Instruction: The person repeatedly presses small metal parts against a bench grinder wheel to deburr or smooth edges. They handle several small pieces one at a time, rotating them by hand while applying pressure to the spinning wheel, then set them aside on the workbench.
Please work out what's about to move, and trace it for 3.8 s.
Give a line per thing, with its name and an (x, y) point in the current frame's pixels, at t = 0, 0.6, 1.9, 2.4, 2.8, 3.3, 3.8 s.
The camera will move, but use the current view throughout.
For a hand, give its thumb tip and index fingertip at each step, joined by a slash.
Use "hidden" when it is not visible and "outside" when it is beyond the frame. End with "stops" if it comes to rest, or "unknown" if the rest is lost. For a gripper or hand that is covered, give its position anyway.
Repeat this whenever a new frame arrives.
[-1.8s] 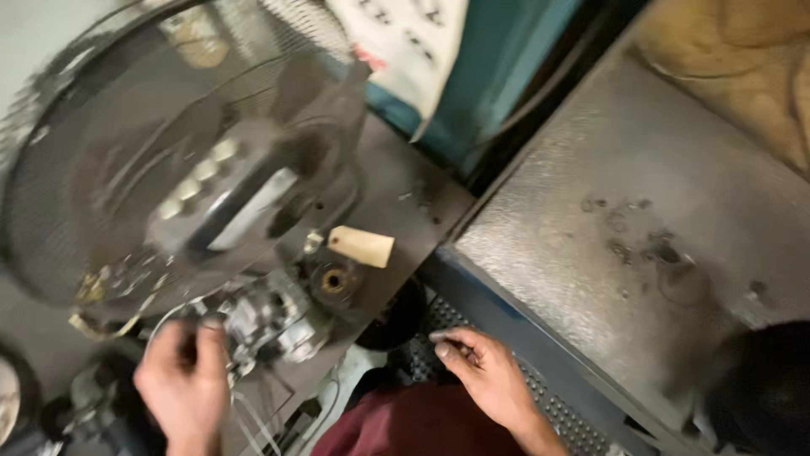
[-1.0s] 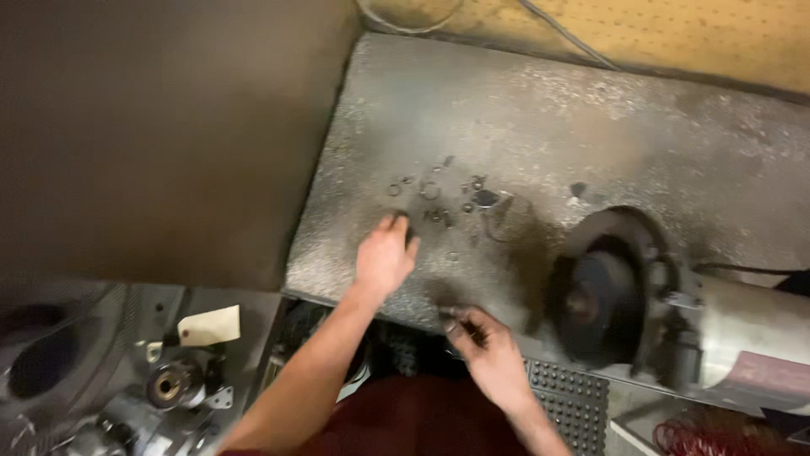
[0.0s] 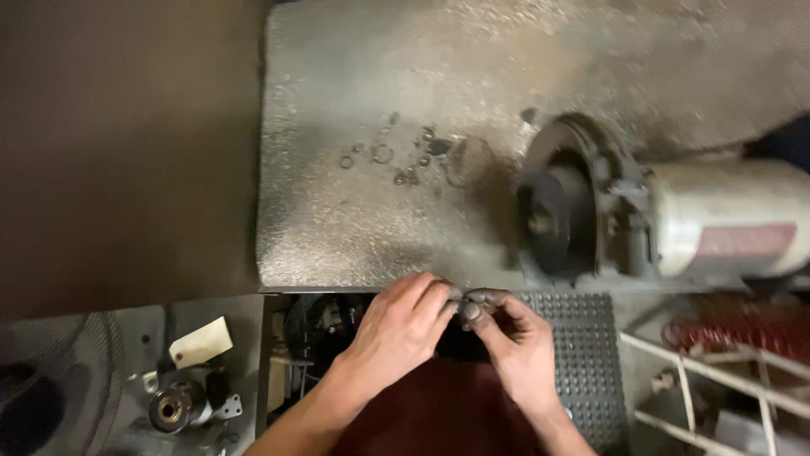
small metal screw: (459, 299) (554, 308) (554, 290) (548, 286) (552, 288) (553, 300) (545, 282)
left hand: (454, 304)/(447, 298) (546, 315)/(546, 305) (548, 286)/(545, 292) (544, 281)/(539, 292) (548, 283)/(544, 292) (549, 294)/(548, 292) (541, 285)/(537, 288)
right hand: (469, 311)/(467, 307) (566, 316)/(562, 323) (560, 296)/(560, 302) (551, 295)/(550, 301) (554, 296)/(554, 301) (556, 310)/(556, 309) (551, 292)/(547, 300)

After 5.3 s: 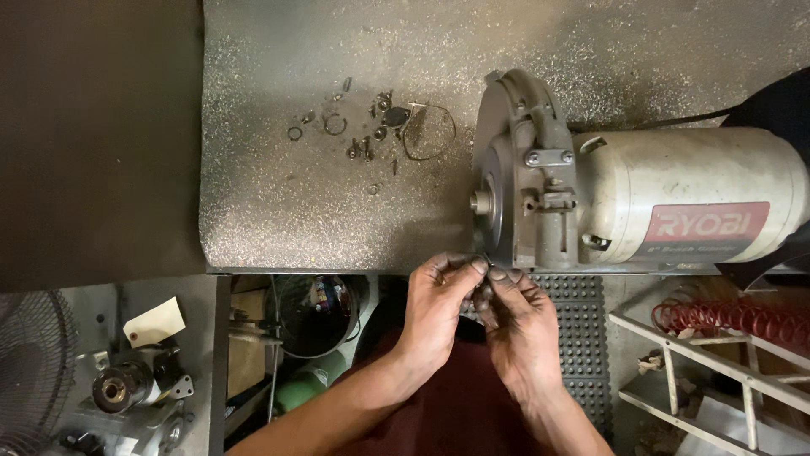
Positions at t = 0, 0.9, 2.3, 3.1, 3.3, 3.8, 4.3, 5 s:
small metal screw: (489, 263) (489, 276) (490, 266) (497, 282) (494, 279) (492, 266) (500, 275) (492, 271)
left hand: (484, 267)/(484, 266) (482, 278)/(480, 277) (484, 268)/(485, 264) (491, 287)/(489, 282) (490, 281)/(489, 280) (485, 265)/(483, 265) (493, 281)/(494, 278) (486, 276)/(484, 277)
right hand: (494, 277)/(495, 270) (491, 286)/(495, 295) (494, 275)/(494, 274) (502, 298)/(507, 303) (503, 294)/(504, 295) (496, 276)/(495, 272) (507, 289)/(507, 293) (498, 283)/(498, 295)

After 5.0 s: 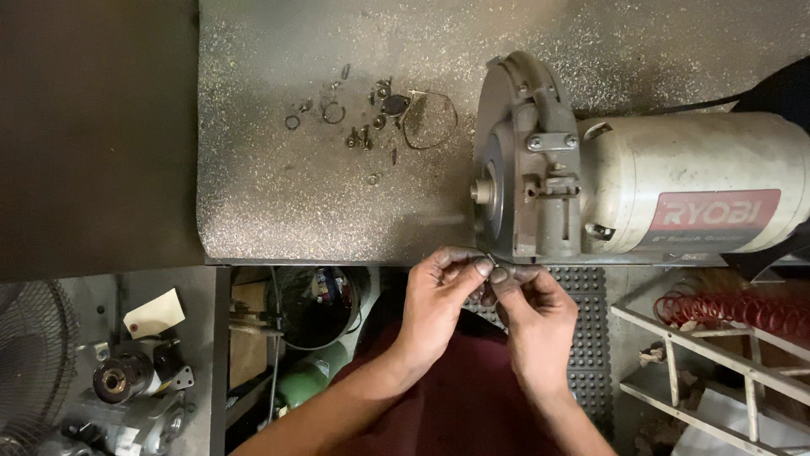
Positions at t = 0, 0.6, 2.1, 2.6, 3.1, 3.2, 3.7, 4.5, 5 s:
right hand: (498, 273)/(497, 286) (496, 267)/(496, 269) (499, 268)/(497, 273) (497, 263)/(496, 269) (504, 272)/(500, 276) (504, 273)/(504, 275) (500, 286)/(504, 286) (495, 265)/(495, 271) (501, 274)/(498, 283)

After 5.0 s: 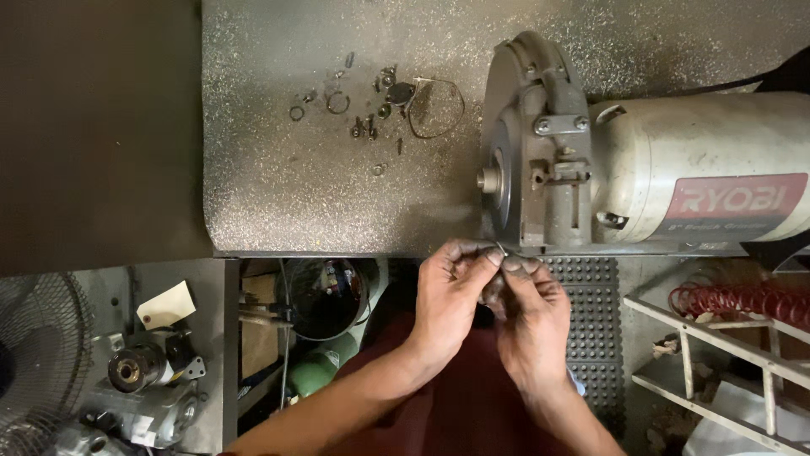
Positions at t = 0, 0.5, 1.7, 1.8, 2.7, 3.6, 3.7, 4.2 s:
small metal screw: (502, 251) (502, 266) (506, 253) (507, 255) (507, 269) (503, 265) (502, 258) (505, 257)
left hand: (497, 255)/(495, 254) (494, 269)/(496, 262) (502, 260)/(499, 260) (505, 261)/(502, 261) (498, 277)/(494, 267) (492, 274)/(491, 258) (492, 264)/(491, 258) (497, 262)/(497, 260)
right hand: (508, 266)/(505, 275) (509, 278)/(509, 274) (511, 270)/(512, 273) (512, 270)/(512, 270) (513, 284)/(512, 281) (506, 276)/(504, 278) (509, 265)/(510, 274) (516, 264)/(512, 271)

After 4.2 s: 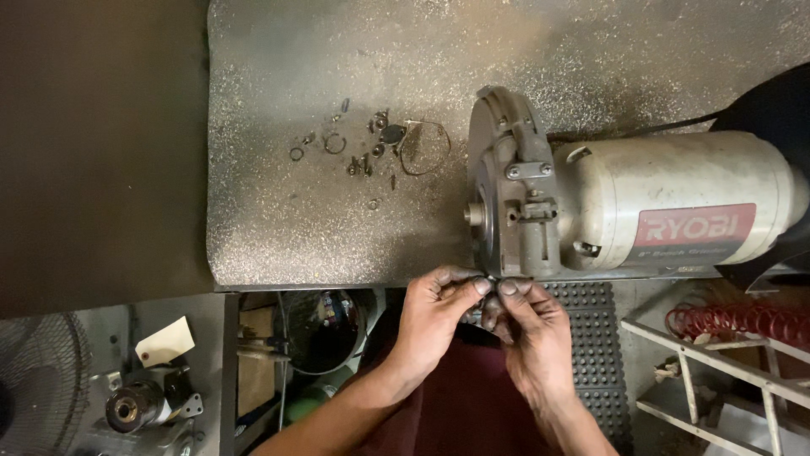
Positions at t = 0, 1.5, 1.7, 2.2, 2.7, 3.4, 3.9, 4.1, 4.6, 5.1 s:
small metal screw: (494, 281) (494, 294) (489, 294) (491, 280) (495, 281) (496, 280) (497, 282) (500, 282) (502, 296) (451, 321)
left hand: (486, 286)/(486, 284) (489, 300)/(487, 295) (483, 298)/(480, 290) (483, 291)/(485, 286) (486, 291)/(486, 287) (487, 292)/(484, 294) (488, 294)/(485, 288) (493, 295)/(490, 287) (497, 310)/(491, 297) (444, 320)/(449, 309)
right hand: (503, 288)/(500, 294) (504, 305)/(498, 314) (498, 309)/(501, 296) (501, 287)/(501, 296) (505, 288)/(504, 296) (506, 285)/(500, 295) (506, 286)/(505, 292) (510, 289)/(511, 290) (513, 298)/(511, 308) (462, 315)/(450, 302)

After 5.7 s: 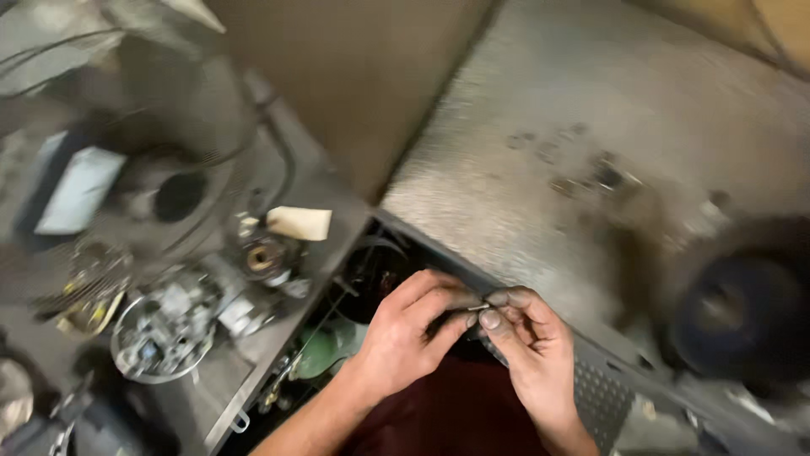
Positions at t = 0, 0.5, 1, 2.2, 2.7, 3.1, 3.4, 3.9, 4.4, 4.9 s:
small metal screw: (478, 308) (241, 324) (95, 370) hidden hidden hidden hidden hidden hidden hidden
dark oval metal plate: (607, 176) (607, 176) (607, 176) (607, 176) (607, 176) (607, 176) (607, 176) (646, 195) (654, 296) (711, 411)
larger thin metal ring: (548, 152) (548, 152) (548, 152) (548, 152) (576, 161) (604, 169) (604, 171) stops
left hand: (472, 312)/(476, 300) (223, 330)/(228, 338) (104, 363)/(95, 364) (549, 166)/(538, 144) (624, 160)/(624, 123) (600, 203)/(610, 186) (613, 186)/(617, 172) (635, 205)/(648, 192) (648, 283)/(651, 281) (707, 399)/(701, 399)
right hand: (487, 317)/(492, 306) (258, 325)/(259, 313) (210, 355)/(213, 351) (574, 293)/(567, 286) (593, 286)/(587, 280) (617, 232)/(630, 225) (624, 216)/(629, 219) (646, 245)/(631, 237) (663, 315)/(644, 316) (701, 422)/(695, 408)

